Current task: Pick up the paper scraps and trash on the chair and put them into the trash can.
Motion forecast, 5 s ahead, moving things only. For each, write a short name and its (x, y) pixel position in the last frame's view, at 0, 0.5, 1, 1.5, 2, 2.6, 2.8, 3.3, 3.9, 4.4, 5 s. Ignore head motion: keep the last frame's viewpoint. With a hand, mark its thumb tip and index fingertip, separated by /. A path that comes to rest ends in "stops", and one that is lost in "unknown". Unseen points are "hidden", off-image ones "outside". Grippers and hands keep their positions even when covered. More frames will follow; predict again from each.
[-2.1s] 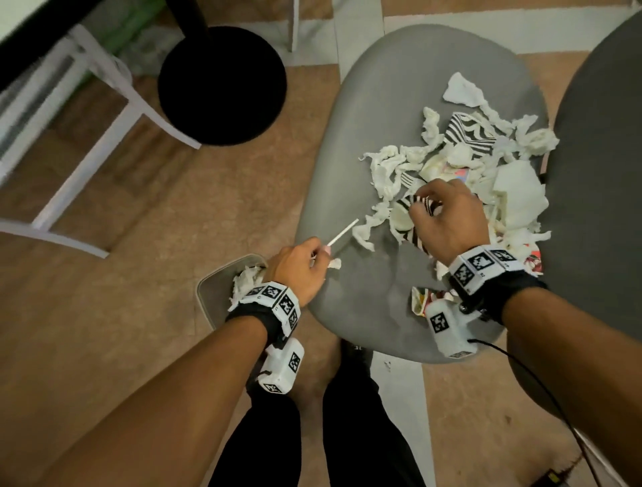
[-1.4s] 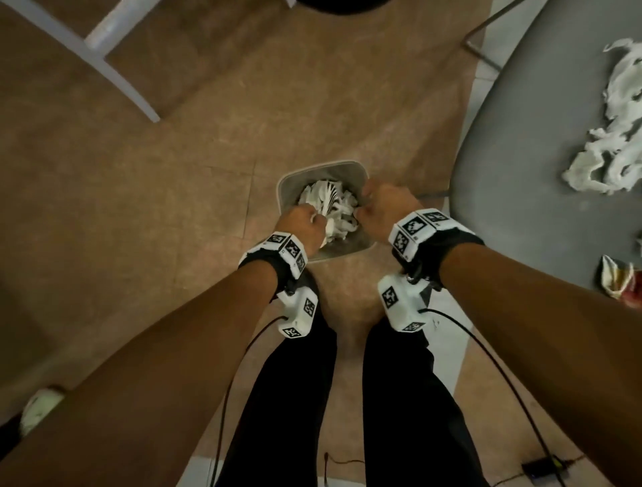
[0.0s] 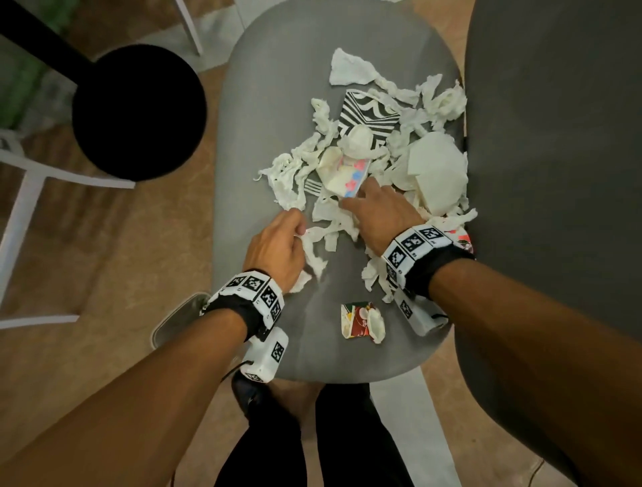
white plastic fork: (314, 187) (314, 187) (314, 187) (314, 187) (314, 187) (314, 187) (314, 187) (314, 187) (314, 203) (314, 219) (161, 340)
crushed white paper cup: (437, 169) (437, 169) (437, 169) (437, 169) (437, 169) (437, 169) (437, 169) (437, 169) (409, 155) (360, 136) (163, 341)
small tissue scrap: (312, 251) (297, 274) (290, 304) (204, 317) (134, 328) hidden hidden hidden hidden hidden hidden
small white paper scrap: hidden (383, 194) (369, 199) (331, 185) (127, 303) (174, 354) hidden hidden hidden hidden hidden
left hand: (288, 241)/(303, 233) (300, 229)/(288, 242) (297, 242)/(288, 246) (253, 248)/(251, 277) (142, 325)/(145, 325) (160, 357)/(166, 344) (152, 331)/(162, 323) (354, 249)/(359, 218) (313, 240)/(326, 218) (307, 228)/(307, 233) (168, 359)/(171, 373)
right hand: (360, 225)/(343, 198) (385, 206)/(395, 195) (390, 201)/(393, 212) (334, 193)/(346, 204) (126, 313)/(146, 317) (164, 347)/(170, 337) (130, 329)/(123, 333) (390, 217)/(381, 216) (406, 181)/(416, 157) (366, 126)/(370, 124) (173, 336)/(177, 321)

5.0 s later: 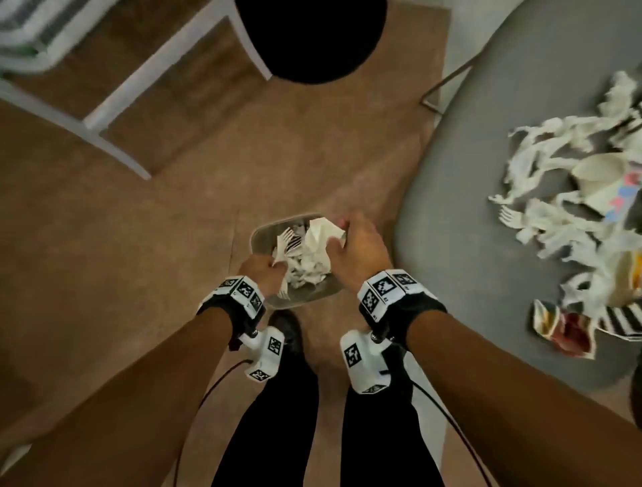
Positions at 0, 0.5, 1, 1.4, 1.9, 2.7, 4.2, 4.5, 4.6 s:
crushed black-and-white striped cup: outside outside outside outside outside (313, 238) hidden hidden hidden
white plastic fork: (512, 217) (512, 217) (512, 217) (512, 217) (512, 217) (512, 217) (468, 195) hidden hidden
crushed white paper cup: (321, 242) (315, 263) hidden hidden hidden hidden hidden hidden hidden
long crumpled tissue strip: (537, 156) (537, 156) (543, 154) (548, 152) (535, 177) (272, 242) hidden hidden hidden
torn tissue scraps: (552, 226) (552, 226) (552, 226) (552, 226) (552, 226) (552, 226) (557, 186) (575, 167) (576, 163)
left hand: (284, 263)/(281, 279) (299, 227)/(302, 226) (583, 172)/(608, 116) (542, 142)/(536, 153) (564, 125)/(552, 134) (274, 241)/(267, 242) (538, 223)/(545, 215) (544, 200)/(557, 201) (544, 198)/(559, 198)
right hand: (332, 243)/(338, 229) (350, 222)/(342, 218) outside outside outside (333, 247)/(330, 228) outside outside outside

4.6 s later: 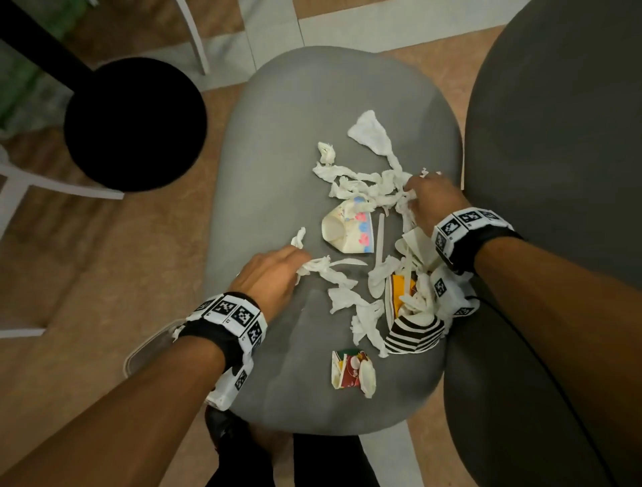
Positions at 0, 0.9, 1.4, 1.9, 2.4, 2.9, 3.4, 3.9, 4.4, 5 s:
paper cup with pink and blue pattern: (348, 228) (348, 228) (348, 228) (348, 228) (348, 228) (345, 222) (327, 266) (280, 265) (184, 341) hidden
white plastic spoon: hidden hidden (324, 264) (324, 264) (324, 264) (301, 262) (246, 266) (177, 305) (130, 381) hidden
crumpled tissue wad: (425, 175) (247, 304) (129, 372) (145, 381) hidden hidden hidden hidden hidden hidden
torn tissue scraps: (299, 239) (193, 301) (114, 382) hidden hidden hidden hidden hidden hidden hidden
twisted tissue strip: (326, 269) (326, 269) (326, 269) (326, 269) (326, 269) (308, 273) (261, 274) (202, 307) (169, 411) hidden
left hand: (290, 273)/(309, 265) (191, 314)/(201, 289) (131, 381)/(134, 370) (128, 384)/(134, 372) (306, 303)/(301, 266) (279, 285)/(284, 274) (231, 289)/(235, 280) (164, 334)/(167, 329) (133, 389)/(129, 396) (133, 352)/(145, 344)
right hand: (417, 200)/(410, 186) (249, 259)/(247, 272) (117, 360)/(137, 348) (123, 369)/(145, 336) (316, 250)/(313, 232) (354, 240)/(350, 193) (336, 232)/(333, 222) (253, 281)/(258, 268) (141, 369)/(154, 357) (123, 337)/(116, 341)

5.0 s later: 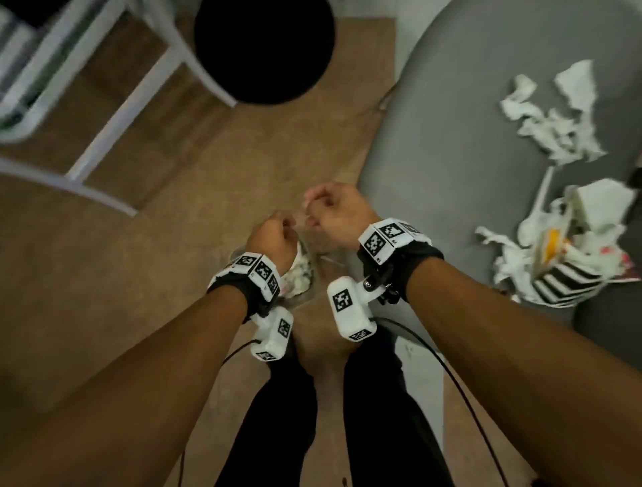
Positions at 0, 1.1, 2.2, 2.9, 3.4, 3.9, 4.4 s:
crushed black-and-white striped cup: (567, 283) (567, 283) (567, 283) (567, 283) (567, 283) (543, 270) (465, 204)
red and green snack wrapper: (497, 305) (497, 305) (497, 305) (497, 305) (497, 305) (479, 256) (416, 236)
flattened white paper cup: (603, 204) (584, 197) (310, 235) (275, 272) hidden hidden hidden
twisted tissue scrap: (510, 259) (510, 259) (510, 259) (510, 259) (510, 259) (484, 206) (418, 188)
bunch of tissue strips: (544, 125) (541, 141) (277, 244) hidden hidden hidden hidden
left hand: (291, 229)/(298, 226) (513, 145)/(516, 144) (276, 244)/(282, 244) (264, 264)/(270, 268) (506, 306)/(506, 266) (483, 267)/(483, 251) (426, 250)/(421, 230)
right hand: (306, 206)/(303, 207) (594, 198)/(587, 177) (308, 229)/(309, 219) (271, 261)/(272, 261) (564, 225)/(555, 222) (539, 262)/(540, 236) (464, 178)/(473, 167)

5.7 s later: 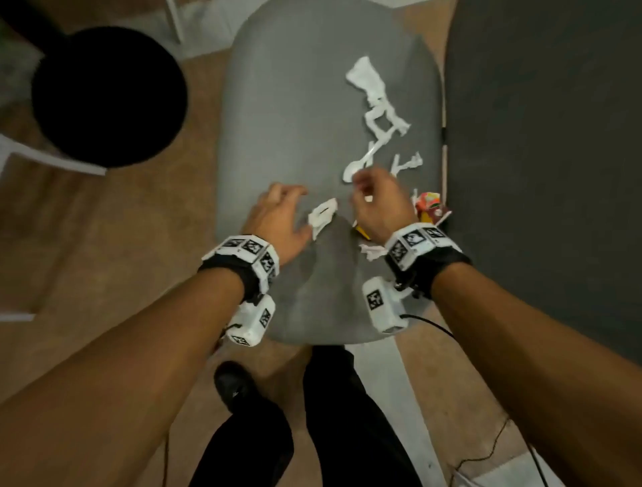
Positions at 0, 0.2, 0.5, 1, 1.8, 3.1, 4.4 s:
red and orange wrapper: (429, 207) (433, 195) (423, 207) (411, 192) (179, 306) hidden hidden
yellow-orange wrapper: (362, 232) (362, 232) (390, 201) (342, 214) (161, 316) (188, 299) (188, 299)
white plastic spoon: (370, 198) (370, 198) (370, 198) (370, 198) hidden (359, 199) (150, 284)
tangled tissue scraps: (373, 251) (373, 251) (373, 251) (373, 251) (373, 251) (332, 219) (151, 308)
left hand: (310, 227)/(305, 193) (376, 256)/(378, 201) (376, 242)/(394, 209) (321, 223)/(332, 205) (153, 336)/(146, 319) (314, 223)/(322, 216) (142, 326)/(140, 314)
right hand: (354, 195)/(352, 186) (427, 199)/(430, 184) (417, 226)/(419, 194) (401, 211)/(404, 182) (176, 350)/(171, 297) (377, 203)/(360, 189) (165, 309)/(178, 305)

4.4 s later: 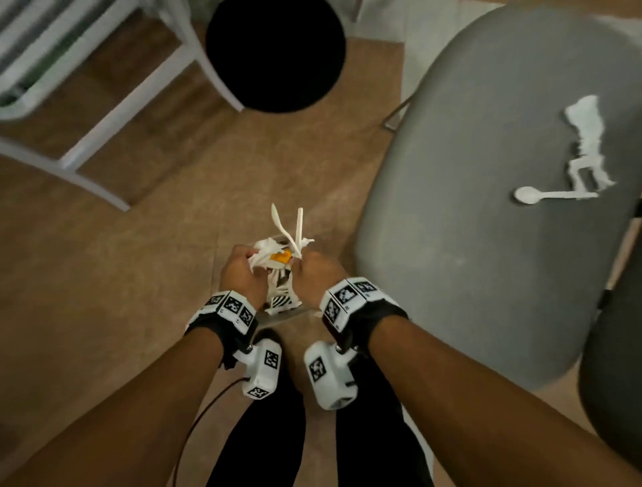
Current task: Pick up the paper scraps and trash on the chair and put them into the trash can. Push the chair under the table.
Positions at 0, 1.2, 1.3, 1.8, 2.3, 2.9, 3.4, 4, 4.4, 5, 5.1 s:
twisted tissue with wide end: (586, 120) (586, 120) (586, 120) (586, 117) (513, 187) (281, 265) hidden hidden hidden hidden hidden
white plastic spoon: (534, 195) (534, 195) (534, 195) (545, 197) (469, 171) (239, 269) hidden hidden hidden hidden hidden
left hand: (257, 265)/(257, 252) (462, 194)/(465, 192) (513, 198)/(519, 189) (522, 204)/(531, 202) (458, 207)/(467, 209) (241, 294)/(240, 285) (189, 362)/(196, 349) outside outside outside outside
right hand: (295, 259)/(301, 260) (527, 198)/(519, 197) (566, 202)/(556, 199) (579, 179)/(569, 139) (510, 197)/(506, 188) (273, 283)/(282, 265) (311, 370)/(310, 370) outside outside outside outside

